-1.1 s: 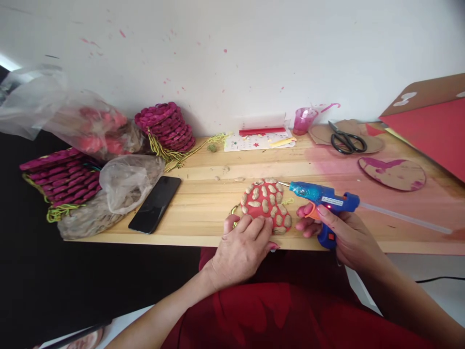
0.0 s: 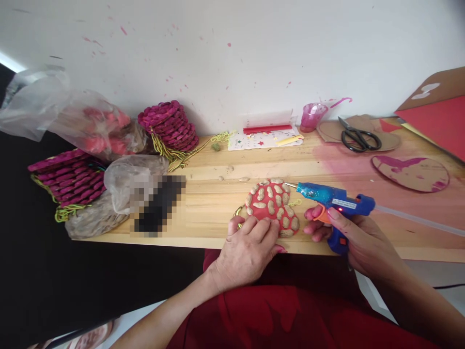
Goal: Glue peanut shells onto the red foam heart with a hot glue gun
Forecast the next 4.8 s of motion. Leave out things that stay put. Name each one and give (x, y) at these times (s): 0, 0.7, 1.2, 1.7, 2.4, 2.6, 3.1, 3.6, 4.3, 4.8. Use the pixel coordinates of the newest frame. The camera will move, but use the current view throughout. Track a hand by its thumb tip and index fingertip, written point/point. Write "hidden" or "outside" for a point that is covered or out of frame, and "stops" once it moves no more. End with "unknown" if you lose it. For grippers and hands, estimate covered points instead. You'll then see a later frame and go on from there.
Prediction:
peanut shell: (243, 178) (243, 178) (243, 178) (243, 178) (243, 178) (245, 179) (252, 197) (261, 211) (244, 205) (250, 210)
left hand: (281, 245)/(278, 225) (278, 242)/(277, 225) (277, 241)/(277, 225) (235, 202)/(237, 186) (233, 181)/(235, 182) (238, 178)/(240, 179) (250, 192)/(249, 195) (261, 211)/(258, 216) (241, 202)/(242, 199) (246, 206)/(244, 210)

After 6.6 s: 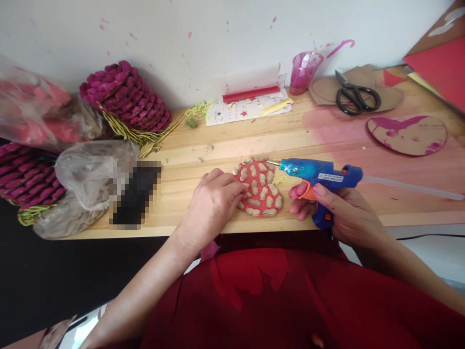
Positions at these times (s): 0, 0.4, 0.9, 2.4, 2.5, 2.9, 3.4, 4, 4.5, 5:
blue hot glue gun: (323, 177) (323, 177) (324, 177) (315, 215) (316, 216) (317, 217) (315, 215) (314, 215) (317, 217) (313, 224)
peanut shell: (245, 192) (245, 191) hidden (235, 209) (235, 211) (236, 214) (236, 214) (234, 211) (228, 203) (228, 202)
left hand: (242, 192)/(246, 193) (244, 192)/(244, 194) (243, 192)/(242, 198) (234, 214)/(230, 212) (234, 216)/(230, 213) (234, 220)/(231, 215) (234, 220)/(231, 215) (233, 216)/(230, 214) (226, 210)/(224, 210) (227, 208)/(226, 207)
right hand: (310, 188)/(298, 194) (310, 187)/(297, 193) (310, 186)/(297, 197) (304, 239)/(301, 262) (305, 239)/(299, 259) (305, 242)/(299, 263) (304, 239)/(300, 260) (301, 239)/(300, 264) (303, 242)/(300, 263) (300, 244)/(300, 265)

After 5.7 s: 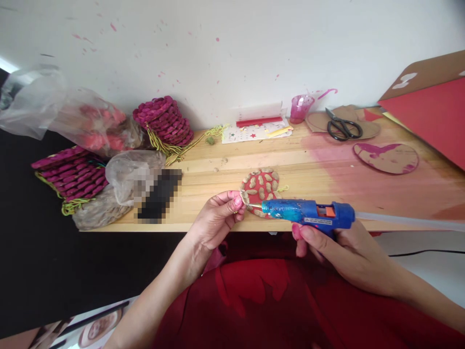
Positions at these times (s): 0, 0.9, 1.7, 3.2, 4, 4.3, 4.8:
blue hot glue gun: (309, 213) (310, 213) (310, 188) stops
peanut shell: (244, 197) (246, 198) (252, 194) (254, 197) (253, 196) (255, 197) hidden
left hand: (245, 200)/(242, 203) (246, 201)/(242, 204) (251, 196)/(255, 197) (251, 198)/(251, 199) (238, 200)/(253, 194) (236, 212)/(258, 197) (238, 215)/(259, 197)
right hand: (299, 228)/(303, 251) (299, 226)/(304, 249) (299, 194)/(291, 202) stops

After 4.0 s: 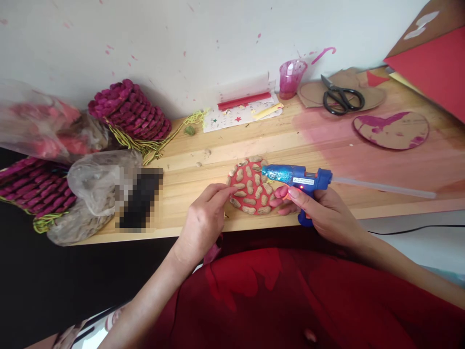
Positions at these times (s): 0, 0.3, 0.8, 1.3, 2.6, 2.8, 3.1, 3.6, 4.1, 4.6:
blue hot glue gun: (299, 179) (298, 179) (299, 179) (299, 179) (299, 179) (302, 177) (308, 176) (311, 173) (312, 176) (316, 175)
left hand: (222, 199)/(239, 190) (222, 211)/(244, 193) (225, 215)/(246, 193) (227, 214)/(247, 193) (226, 214)/(245, 195) (225, 215)/(244, 194) (228, 215)/(245, 193) (236, 216)/(245, 194) (237, 212)/(247, 197) (235, 208)/(246, 195)
right hand: (286, 189)/(279, 197) (287, 188)/(278, 196) (286, 189)/(277, 196) (285, 188)/(277, 196) (287, 187)/(279, 196) (291, 187)/(281, 196) (299, 183)/(289, 191) (302, 183)/(292, 190) (305, 182)/(292, 193) (308, 180)/(294, 191)

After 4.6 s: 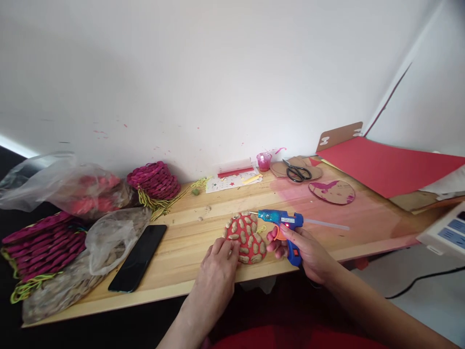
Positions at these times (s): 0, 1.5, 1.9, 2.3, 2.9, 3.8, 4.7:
left hand: (231, 259)/(240, 244) (234, 258)/(239, 244) (234, 258)/(238, 245) (236, 260)/(239, 245) (220, 255)/(228, 245) (235, 254)/(240, 243) (232, 256)/(240, 243)

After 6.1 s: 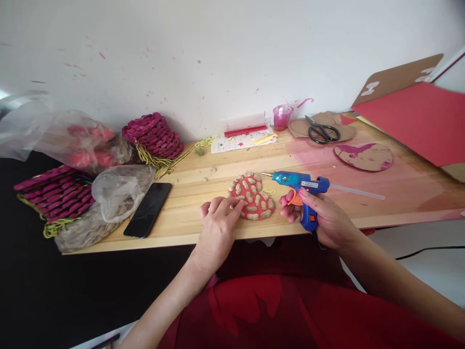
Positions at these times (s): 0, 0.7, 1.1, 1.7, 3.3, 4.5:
blue hot glue gun: (304, 184) (304, 183) (338, 178) (364, 185) hidden hidden
left hand: (231, 213)/(244, 203) (229, 216)/(244, 204) (228, 215)/(244, 204) (231, 216)/(244, 203) (233, 219)/(246, 202) (127, 113)/(120, 127)
right hand: (296, 189)/(289, 199) (299, 188)/(290, 201) (338, 184)/(317, 188) (350, 217)/(350, 204) unknown

